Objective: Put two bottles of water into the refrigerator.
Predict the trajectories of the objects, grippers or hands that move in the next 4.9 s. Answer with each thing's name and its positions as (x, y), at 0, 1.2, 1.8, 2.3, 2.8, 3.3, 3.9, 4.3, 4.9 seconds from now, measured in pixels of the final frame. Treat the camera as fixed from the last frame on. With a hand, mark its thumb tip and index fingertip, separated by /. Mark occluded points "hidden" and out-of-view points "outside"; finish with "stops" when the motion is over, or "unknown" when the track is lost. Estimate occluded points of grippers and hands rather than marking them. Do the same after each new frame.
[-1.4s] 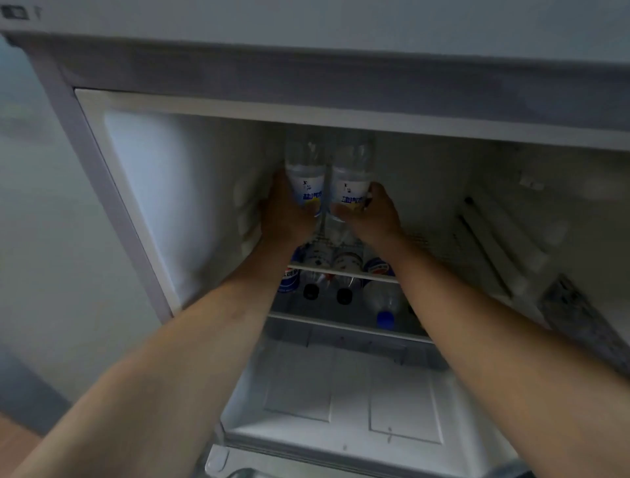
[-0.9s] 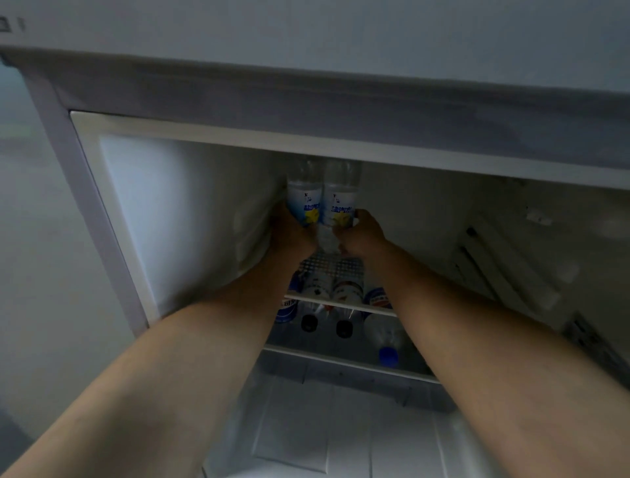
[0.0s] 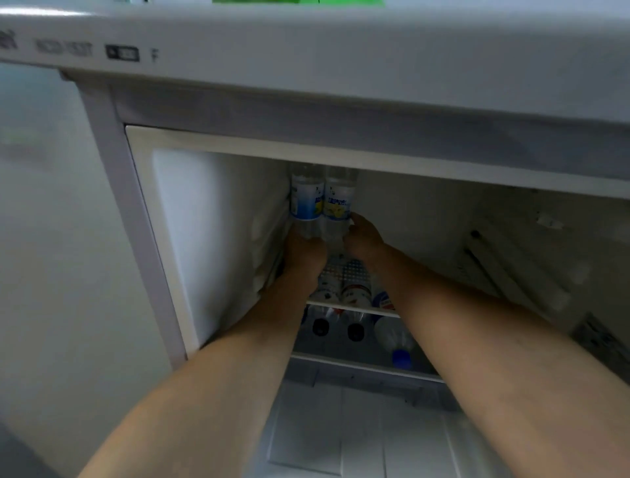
clear water bottle with white cap: (339, 202) (358, 295) hidden hidden hidden hidden hidden hidden hidden
left hand: (314, 238)/(314, 229) outside outside outside unknown
right hand: (343, 231)/(344, 216) outside unknown

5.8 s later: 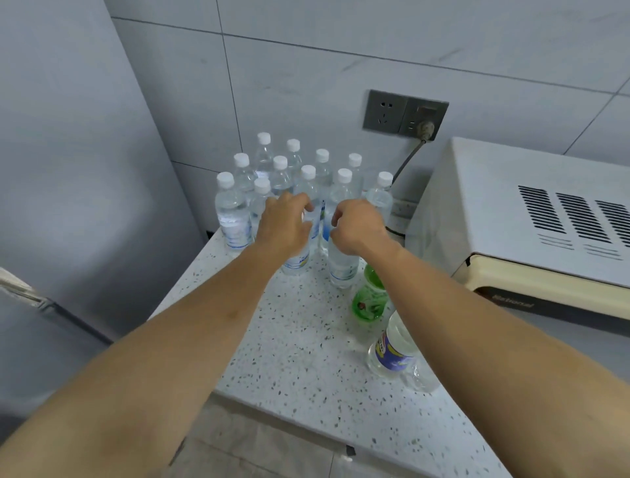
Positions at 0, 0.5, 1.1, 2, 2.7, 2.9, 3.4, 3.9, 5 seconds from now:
clear water bottle with white cap: (298, 241) (271, 303) (265, 302) outside outside outside outside outside outside
clear water bottle with white cap: (344, 251) (319, 307) (327, 309) outside outside outside outside outside outside
left hand: (307, 218)/(308, 206) (285, 284)/(273, 258) (275, 324)/(260, 303) outside unknown
right hand: (341, 230)/(338, 221) (311, 279)/(318, 271) (303, 319)/(333, 297) outside outside outside outside outside outside

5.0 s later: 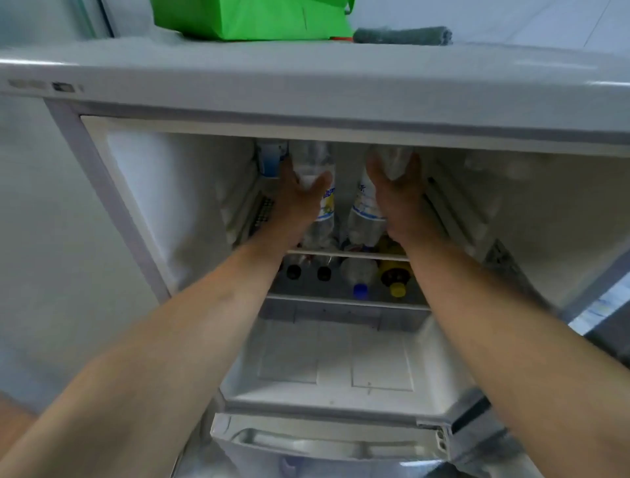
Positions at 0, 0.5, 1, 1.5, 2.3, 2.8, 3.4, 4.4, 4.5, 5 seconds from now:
clear water bottle with white cap: (314, 192) (327, 166) (329, 161) (330, 156) (342, 168) hidden hidden hidden hidden hidden
clear water bottle with white cap: (375, 195) (368, 170) (361, 166) (359, 159) (372, 171) hidden hidden hidden hidden hidden
left hand: (327, 174)/(304, 161) (340, 175)/(313, 147) (342, 173)/(314, 153) (329, 188)/(314, 169) (374, 251)/(376, 245) outside outside outside outside outside
right hand: (367, 156)/(395, 149) (352, 177)/(381, 160) (343, 182)/(369, 175) (354, 184)/(369, 180) (414, 302)/(414, 299) outside unknown

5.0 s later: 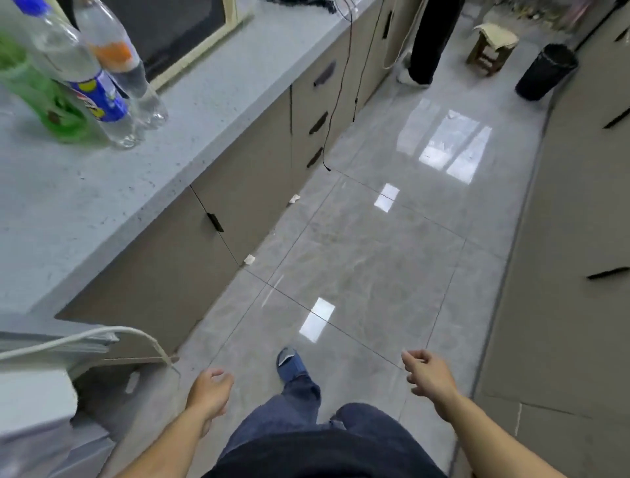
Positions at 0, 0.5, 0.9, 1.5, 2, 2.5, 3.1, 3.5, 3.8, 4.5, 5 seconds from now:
clear water bottle with white cap: hidden outside outside outside outside outside outside outside (24, 240) (235, 370) outside
clear water bottle with white cap: hidden outside outside outside outside outside (8, 162) (33, 169) (65, 174) (208, 293) outside
left hand: (228, 376)/(225, 371) (224, 280)/(221, 281) (204, 245)/(199, 246) outside outside outside outside outside outside (201, 370)/(190, 354) outside
right hand: (403, 354)/(405, 361) (356, 244)/(361, 251) (245, 170)/(244, 172) outside outside outside outside outside (8, 140)/outside (178, 279)/(165, 296) outside

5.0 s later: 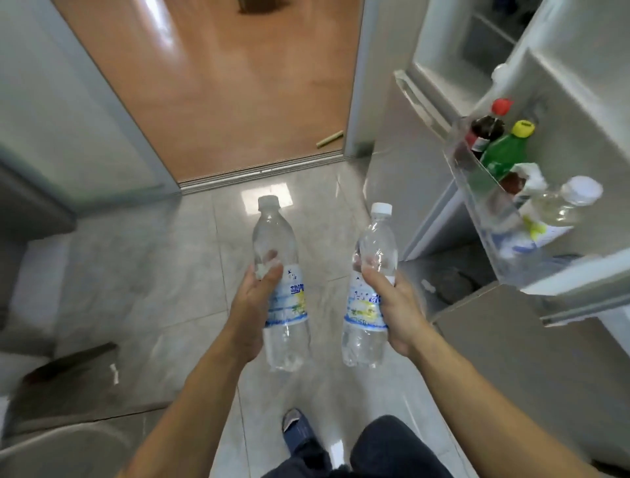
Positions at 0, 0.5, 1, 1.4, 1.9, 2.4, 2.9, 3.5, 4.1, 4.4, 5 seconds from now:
clear water bottle with white cap: (281, 286) (261, 155) (310, 56) outside outside outside outside outside outside outside outside
clear water bottle with white cap: (370, 287) (315, 159) (352, 65) outside outside outside outside outside outside outside outside
left hand: (280, 265)/(281, 251) (264, 143)/(263, 142) (317, 47)/(316, 56) outside outside outside outside outside outside outside outside
right hand: (361, 270)/(358, 263) (308, 151)/(314, 159) (351, 62)/(358, 75) outside outside outside outside outside outside outside outside

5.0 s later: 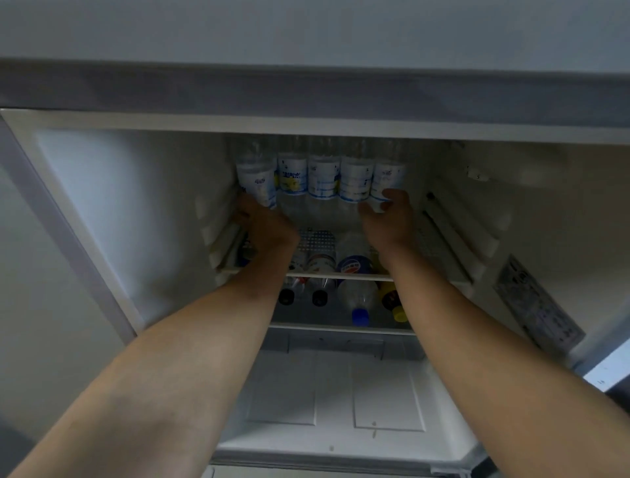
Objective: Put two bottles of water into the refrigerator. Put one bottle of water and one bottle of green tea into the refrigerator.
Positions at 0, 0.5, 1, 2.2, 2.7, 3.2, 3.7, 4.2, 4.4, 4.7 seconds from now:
left hand: (281, 207)/(246, 198) (284, 264)/(280, 253) (308, 436)/(304, 420) unknown
right hand: (359, 201)/(382, 192) (378, 262)/(381, 258) (464, 461)/(468, 456) unknown

